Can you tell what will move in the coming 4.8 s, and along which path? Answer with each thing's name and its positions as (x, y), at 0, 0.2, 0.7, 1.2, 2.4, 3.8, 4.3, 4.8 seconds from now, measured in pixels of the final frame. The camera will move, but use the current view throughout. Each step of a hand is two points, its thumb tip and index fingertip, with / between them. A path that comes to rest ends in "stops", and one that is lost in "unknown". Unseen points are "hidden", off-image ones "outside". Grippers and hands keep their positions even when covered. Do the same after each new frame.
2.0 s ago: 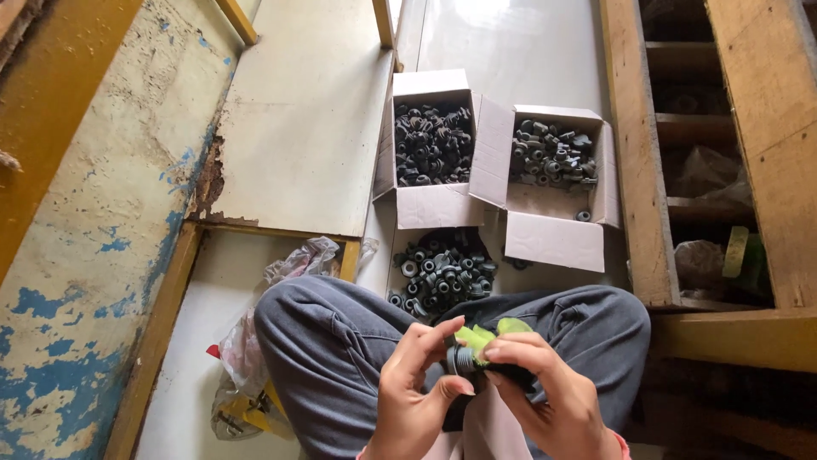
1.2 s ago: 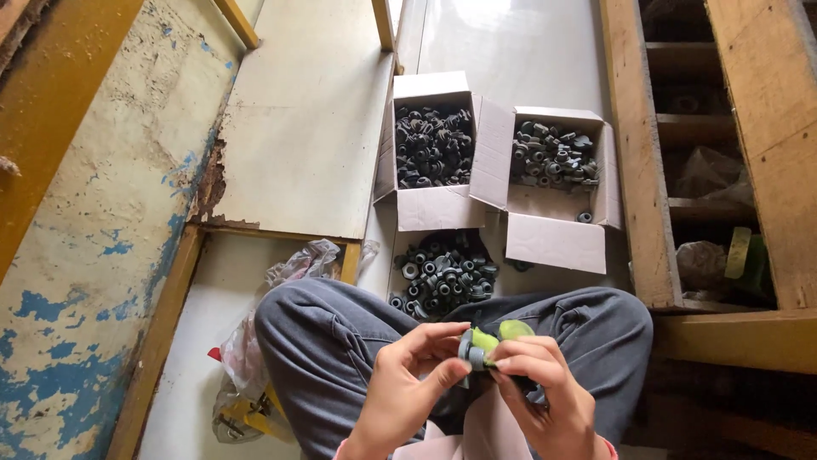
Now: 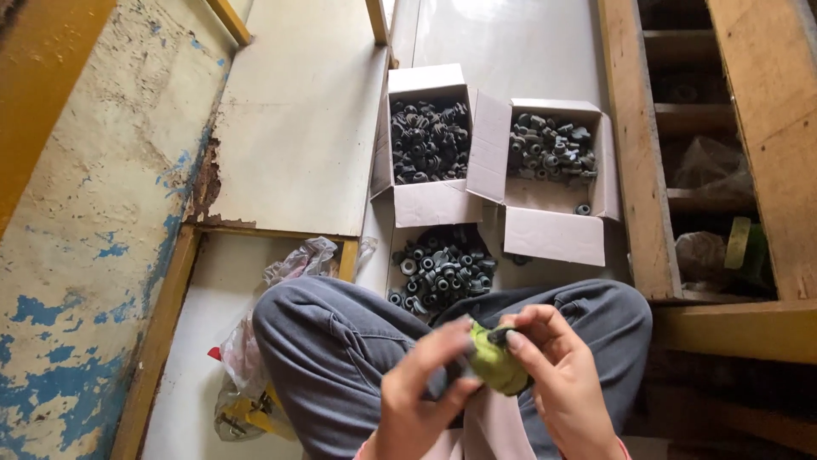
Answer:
green and black cleaning cloth: (495, 356) (499, 357) (499, 333) (463, 315) (446, 326) (463, 336) (460, 327) (447, 319)
gray flanged plastic fitting: (453, 358) (452, 348) (456, 351) (450, 354) (451, 354) (435, 344) (450, 367) (461, 366)
left hand: (478, 387)/(469, 346) (435, 360)/(449, 334) (441, 364)/(455, 331) (455, 365)/(453, 338) (435, 354)/(454, 358) (421, 361)/(418, 336) (447, 368)/(445, 359) (455, 361)/(453, 358)
right hand: (513, 343)/(518, 326) (519, 340)/(511, 323) (536, 323)/(536, 305) (481, 362)/(481, 343) (469, 327)/(466, 331) (477, 376)/(489, 364) (479, 356)/(469, 346) (484, 337)/(483, 339)

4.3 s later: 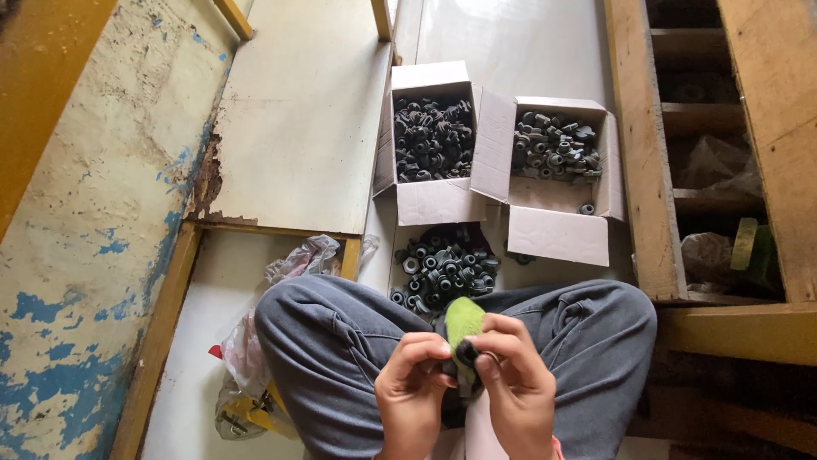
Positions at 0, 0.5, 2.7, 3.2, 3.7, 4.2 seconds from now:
green and black cleaning cloth: (465, 327) (451, 319) hidden hidden (512, 292) (483, 337)
gray flanged plastic fitting: (587, 210) (587, 210) (587, 210) (578, 201) (482, 270) (473, 356)
left hand: (452, 369)/(450, 359) (458, 361)/(457, 358) (569, 216)/(566, 213) (579, 204)/(577, 197) (478, 270)/(481, 261) (471, 356)/(474, 344)
right hand: (484, 356)/(473, 347) (488, 337)/(487, 340) unknown

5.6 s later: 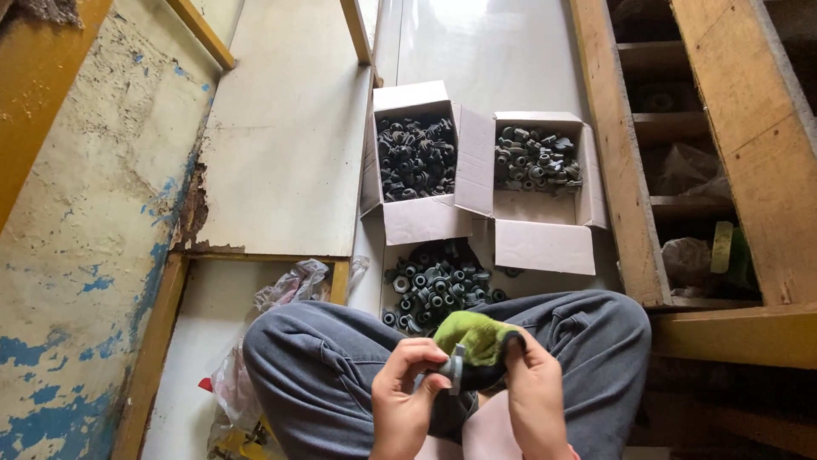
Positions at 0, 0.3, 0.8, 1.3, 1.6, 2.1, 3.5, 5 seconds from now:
green and black cleaning cloth: (475, 342) (458, 341) (458, 347) (467, 354) (470, 360) (475, 343) (460, 361) (462, 361)
left hand: (448, 372)/(444, 362) (459, 377)/(453, 377) (431, 371)/(437, 353) (448, 367)/(444, 357) (431, 375)/(445, 329) (452, 373)/(449, 341) (455, 390)/(442, 373) (446, 391)/(446, 367)
right hand: (503, 340)/(482, 333) (466, 358)/(469, 363) (460, 376)/(455, 360) (470, 379)/(464, 370) (480, 377)/(464, 371) (478, 361)/(476, 346) (469, 394)/(465, 373) (470, 391)/(472, 383)

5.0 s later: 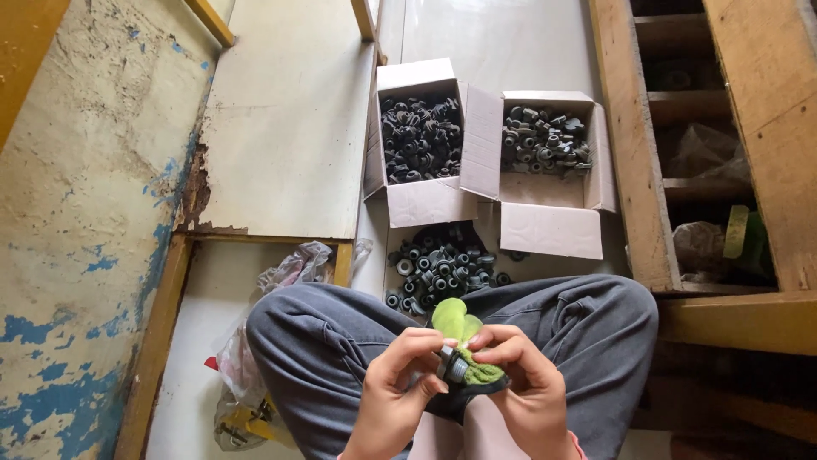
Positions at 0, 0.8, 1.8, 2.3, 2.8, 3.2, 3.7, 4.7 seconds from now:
green and black cleaning cloth: (466, 345) (452, 345) (462, 339) (466, 335) (474, 313) (474, 353) (465, 325) (460, 329)
gray flanged plastic fitting: (452, 364) (458, 359) (457, 366) (486, 371) (455, 347) (448, 350) (453, 363) (451, 346)
left hand: (450, 375)/(449, 351) (445, 358)/(463, 359) (462, 382)/(463, 347) (471, 388)/(486, 383) (453, 367)/(444, 346) (435, 363)/(430, 362) (444, 367)/(433, 365) (447, 363)/(448, 346)
right hand: (474, 374)/(476, 366) (471, 364)/(462, 344) (486, 385)/(474, 380) (495, 346)/(500, 353) (487, 366)/(486, 350) (486, 359)/(490, 361) (480, 355)/(476, 343) (468, 375)/(462, 373)

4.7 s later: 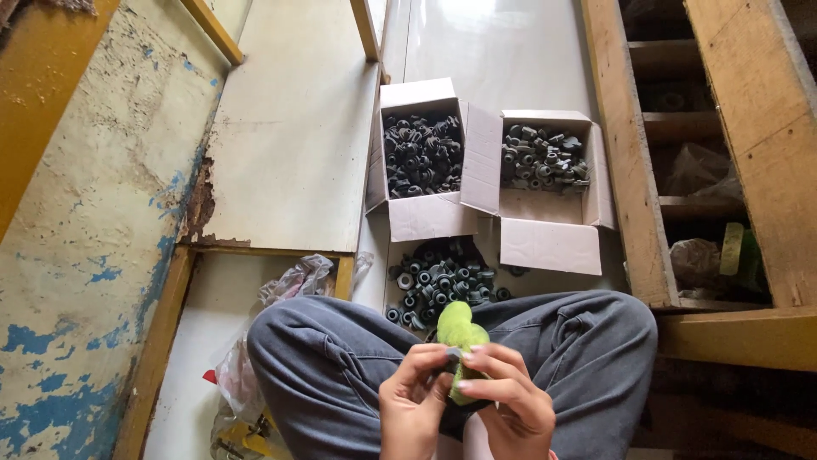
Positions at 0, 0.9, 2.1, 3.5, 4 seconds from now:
gray flanged plastic fitting: (452, 358) (453, 355) (440, 369) (437, 306) hidden
left hand: (448, 374)/(449, 358) (449, 375)/(449, 339) (429, 367)/(429, 335) (421, 302)/(430, 298) (426, 278)/(429, 270)
right hand: (468, 387)/(463, 384) (481, 359)/(478, 351) (460, 370)/(463, 342) (461, 324)/(451, 307) (490, 312)/(482, 310)

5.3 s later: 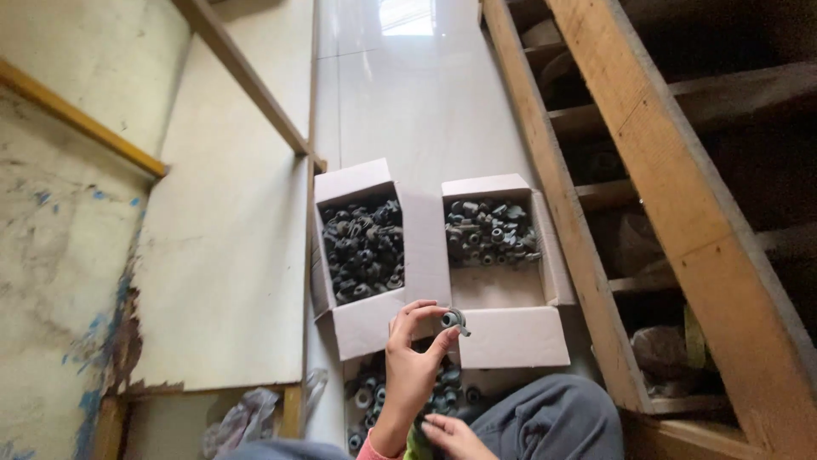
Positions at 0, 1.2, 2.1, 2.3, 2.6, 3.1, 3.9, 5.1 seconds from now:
green and black cleaning cloth: (419, 440) outside outside outside outside outside outside outside
gray flanged plastic fitting: (453, 321) outside outside outside outside outside outside outside
left hand: (455, 330)/(447, 316) outside outside outside outside outside outside outside
right hand: (424, 428)/(418, 429) outside outside outside outside outside outside outside

